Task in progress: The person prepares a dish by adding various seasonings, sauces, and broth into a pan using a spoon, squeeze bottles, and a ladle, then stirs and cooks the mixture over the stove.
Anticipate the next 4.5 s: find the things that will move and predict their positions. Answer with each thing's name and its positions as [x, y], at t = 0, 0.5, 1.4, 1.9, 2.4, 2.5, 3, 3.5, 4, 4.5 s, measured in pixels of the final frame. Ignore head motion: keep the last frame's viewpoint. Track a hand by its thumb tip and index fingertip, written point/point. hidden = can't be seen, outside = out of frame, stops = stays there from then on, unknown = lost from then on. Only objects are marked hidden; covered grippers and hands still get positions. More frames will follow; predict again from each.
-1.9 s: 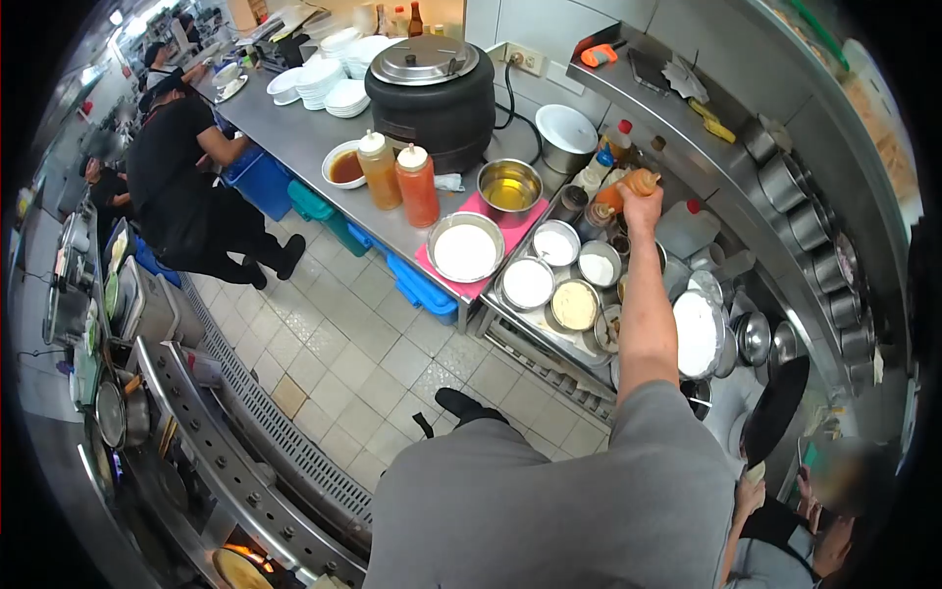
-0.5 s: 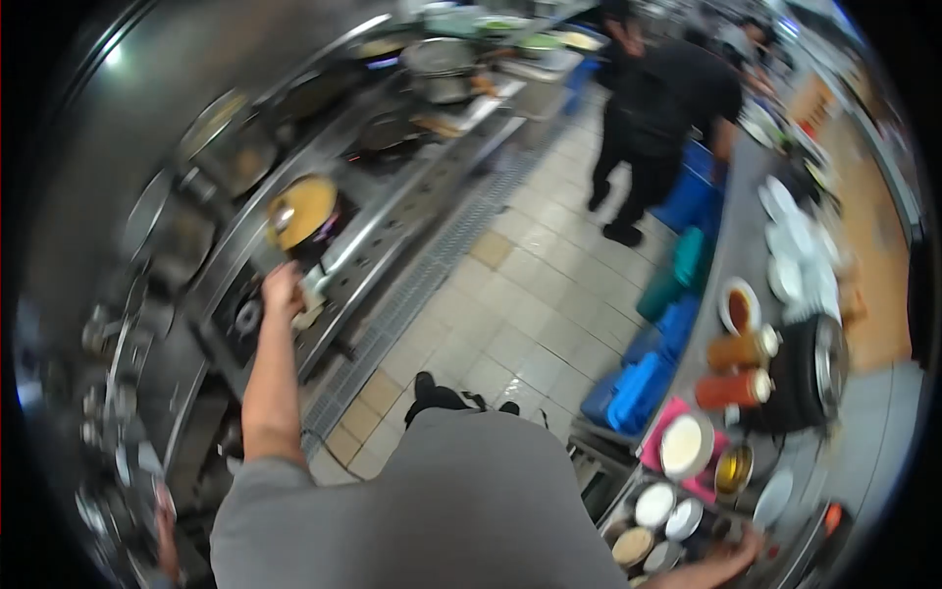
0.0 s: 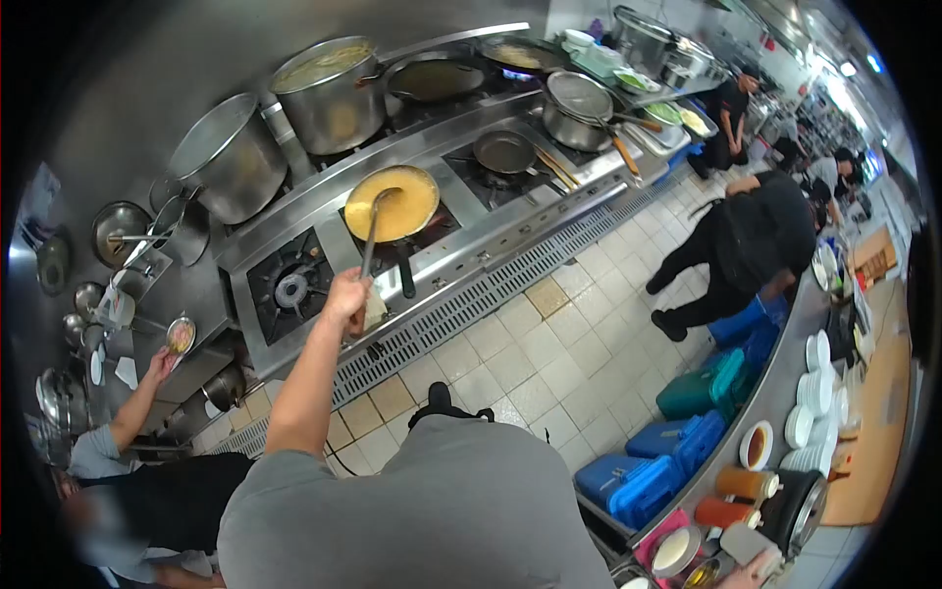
long steel ladle with wooden handle: [369, 250] [373, 256] [402, 251] [408, 244] [424, 242] [419, 243] [417, 234] [439, 235] stops
translucent white squeeze bottle: [746, 545] [540, 231] [484, 192] stops
small steel bowl: [181, 336] [181, 336] [181, 336] [196, 285] [206, 273] [232, 244] [334, 134] [384, 139] [311, 172] [277, 443]
left hand: [369, 275]/[365, 266] [369, 274]/[371, 264] [395, 243]/[399, 249] [200, 304]/[207, 305] [207, 295]/[208, 291] [228, 273]/[230, 270] [340, 176]/[340, 172] [355, 171]/[353, 166] [312, 210]/[311, 215] [282, 445]/[281, 449]
right hand: [765, 546]/[770, 545] [522, 228]/[537, 217] [391, 236]/[387, 247] [380, 256]/[385, 259] [381, 267]/[397, 254] [377, 264]/[391, 251] [403, 238]/[404, 241] [450, 236]/[451, 235] [458, 245]/[458, 231] [435, 238]/[436, 239]

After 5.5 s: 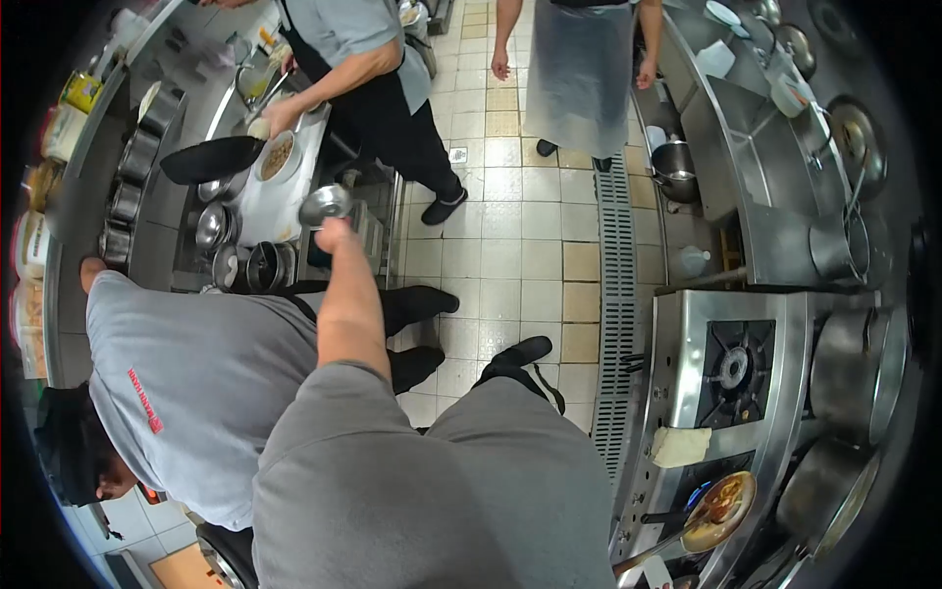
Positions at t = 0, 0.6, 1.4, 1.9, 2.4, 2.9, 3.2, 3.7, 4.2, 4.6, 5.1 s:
long steel ladle with wooden handle: [655, 549] [672, 534] [672, 534] [672, 534] [672, 534] [672, 534] [682, 539] [670, 565] [665, 576] [669, 578] [672, 558]
left hand: [330, 214]/[332, 213] [542, 302]/[536, 302] [566, 431]/[562, 417] [518, 470]/[514, 450] [516, 455]/[507, 458] [625, 480]/[618, 467] [672, 534]/[662, 533] [664, 537]/[679, 524] [622, 586]/[642, 578] [644, 571]/[656, 561] [620, 566]/[618, 563]
right hand: [682, 582]/[679, 586] outside outside outside outside outside [675, 566]/[672, 556] [656, 588]/[655, 583] outside outside outside

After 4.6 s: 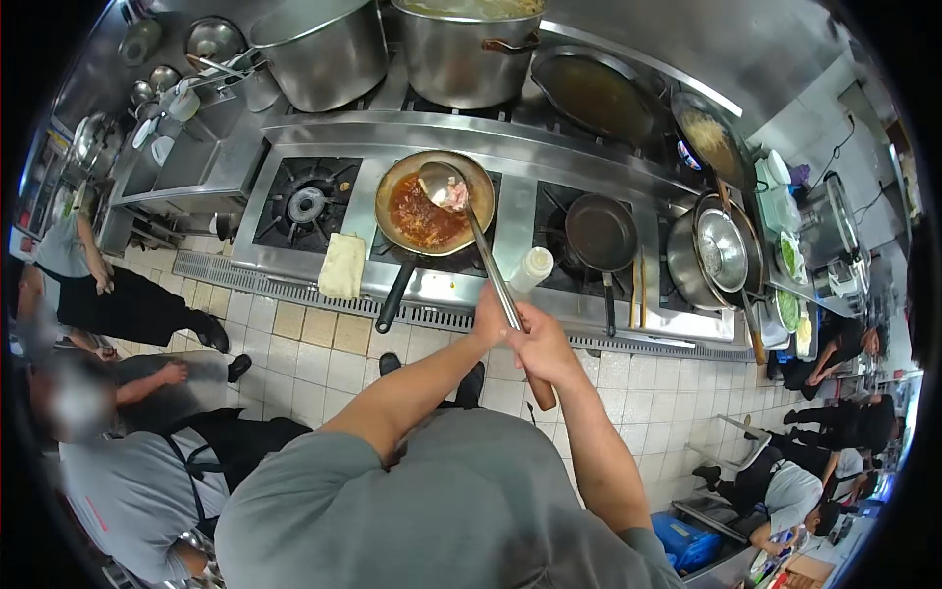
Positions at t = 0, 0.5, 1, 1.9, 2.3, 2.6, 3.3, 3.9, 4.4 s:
long steel ladle with wooden handle: [490, 265] [474, 262] [459, 266] [355, 257] [344, 243] [346, 245] [330, 227] stops
translucent white squeeze bottle: [531, 271] [531, 271] [531, 271] [532, 262] [459, 230] [443, 234] [440, 230] [441, 227] [452, 242]
left hand: [513, 295]/[504, 278] [453, 344]/[454, 344] [455, 313]/[462, 317] [344, 299]/[345, 284] [302, 260]/[319, 265] [287, 257]/[311, 268] [276, 234]/[297, 244] stops
right hand: [505, 327]/[502, 309] [491, 318]/[500, 296] [467, 326]/[472, 305] [510, 271]/[541, 255] [450, 252]/[474, 220] [447, 255]/[460, 230] [447, 245]/[457, 224] [447, 244]/[456, 224] [457, 255]/[466, 240]

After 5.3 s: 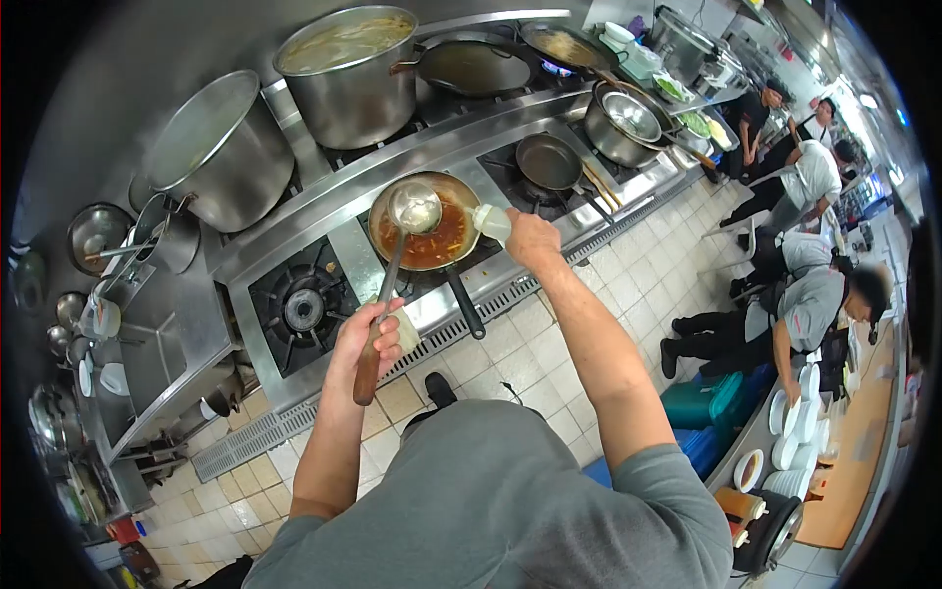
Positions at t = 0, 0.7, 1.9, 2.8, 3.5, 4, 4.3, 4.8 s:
long steel ladle with wooden handle: [391, 275] [453, 284] [457, 309] [465, 273] [471, 256] [473, 257] [512, 239] [533, 220]
translucent white squeeze bottle: [496, 224] [706, 434] hidden hidden hidden hidden hidden hidden
pale yellow cloth: [405, 331] [405, 331] [405, 331] [378, 300] [347, 217] [384, 306] [431, 304] [507, 263]
left hand: [381, 301]/[400, 300] [434, 307]/[441, 313] [475, 315]/[473, 320] [376, 308]/[367, 284] [347, 221]/[353, 204] [404, 317]/[394, 291] [471, 302]/[439, 281] [532, 274]/[518, 251]
right hand: [516, 234]/[514, 219] [692, 445]/[712, 426] [745, 543]/[748, 539] [486, 362]/[482, 346] [491, 321]/[499, 293] [508, 301]/[501, 299] [558, 267]/[545, 270] [580, 258]/[566, 253]

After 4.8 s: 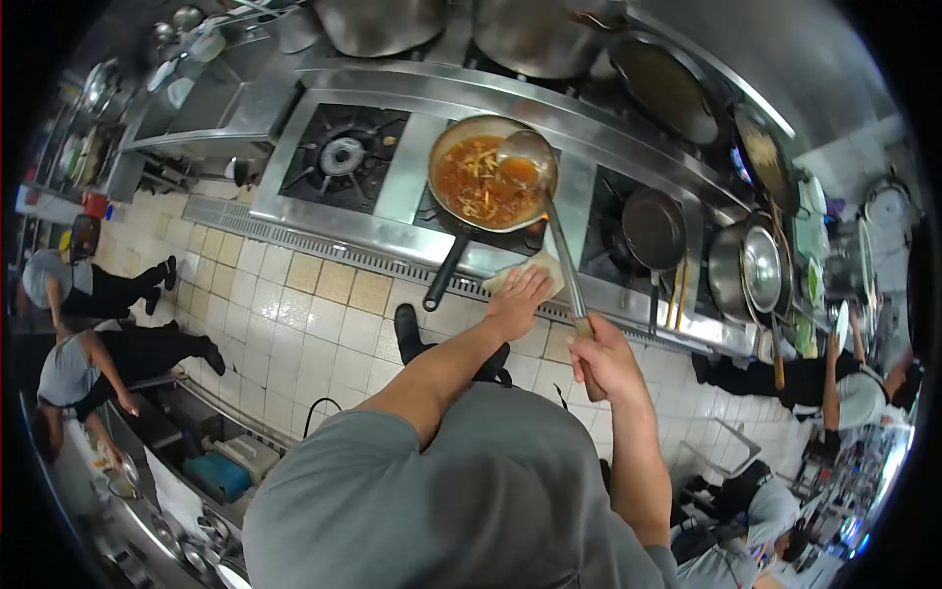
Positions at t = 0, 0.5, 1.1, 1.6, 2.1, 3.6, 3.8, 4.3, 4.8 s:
long steel ladle with wooden handle: [565, 259] [553, 225] [459, 246] [497, 252] [556, 274] [610, 286] [618, 288] [635, 293] [613, 298]
pale yellow cloth: [527, 275] [322, 213] [271, 197] [273, 208] stops
left hand: [536, 306]/[545, 274] [329, 241]/[325, 205] [281, 220]/[269, 182] [373, 232]/[388, 222] [564, 318]/[570, 324] [599, 310]/[605, 318] [609, 310]/[612, 317] [625, 313]/[629, 323] [616, 338]/[619, 328]
right hand: [568, 339]/[564, 320] [559, 323]/[569, 294] [457, 312]/[451, 295] [478, 343]/[482, 330] [557, 355]/[572, 324] [723, 350]/[721, 349] [723, 350]/[720, 349] [721, 351]/[719, 350] [638, 364]/[633, 364]

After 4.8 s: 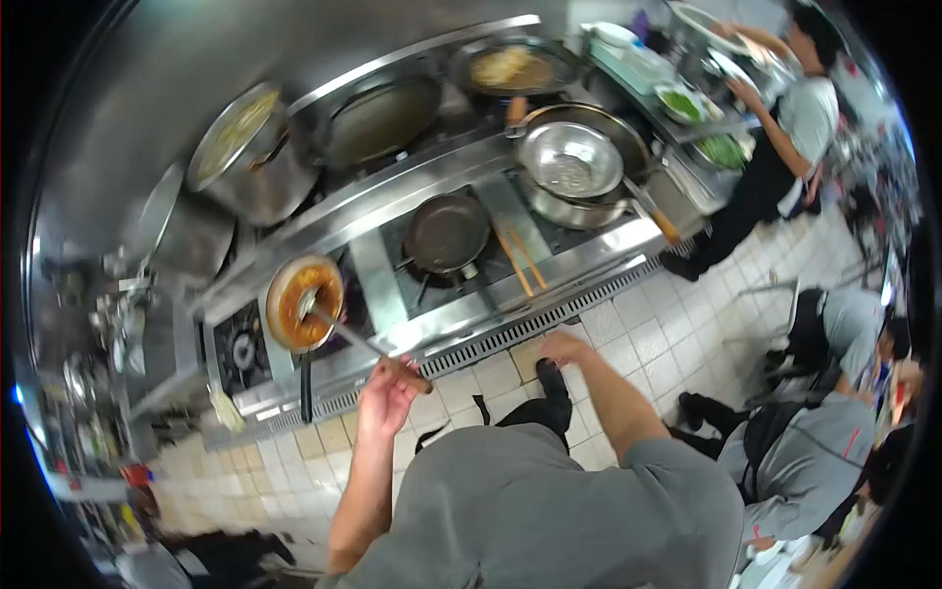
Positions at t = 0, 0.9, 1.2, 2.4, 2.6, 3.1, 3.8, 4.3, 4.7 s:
long steel ladle with wooden handle: [358, 342] [339, 331] [333, 316] [263, 384] [272, 382] [283, 366] [282, 371] [294, 360] [307, 351]
left hand: [389, 366]/[395, 355] [315, 484]/[316, 478] [345, 536]/[351, 538] [279, 506]/[282, 504] [278, 504]/[281, 502] [285, 482]/[286, 480] stops
right hand: [538, 343]/[539, 345] [372, 370]/[376, 359] [359, 350]/[361, 337] [277, 415]/[278, 409] [289, 406]/[285, 404] [296, 396]/[294, 393] [292, 404]/[291, 401] [303, 397]/[305, 393] [321, 392]/[324, 383]

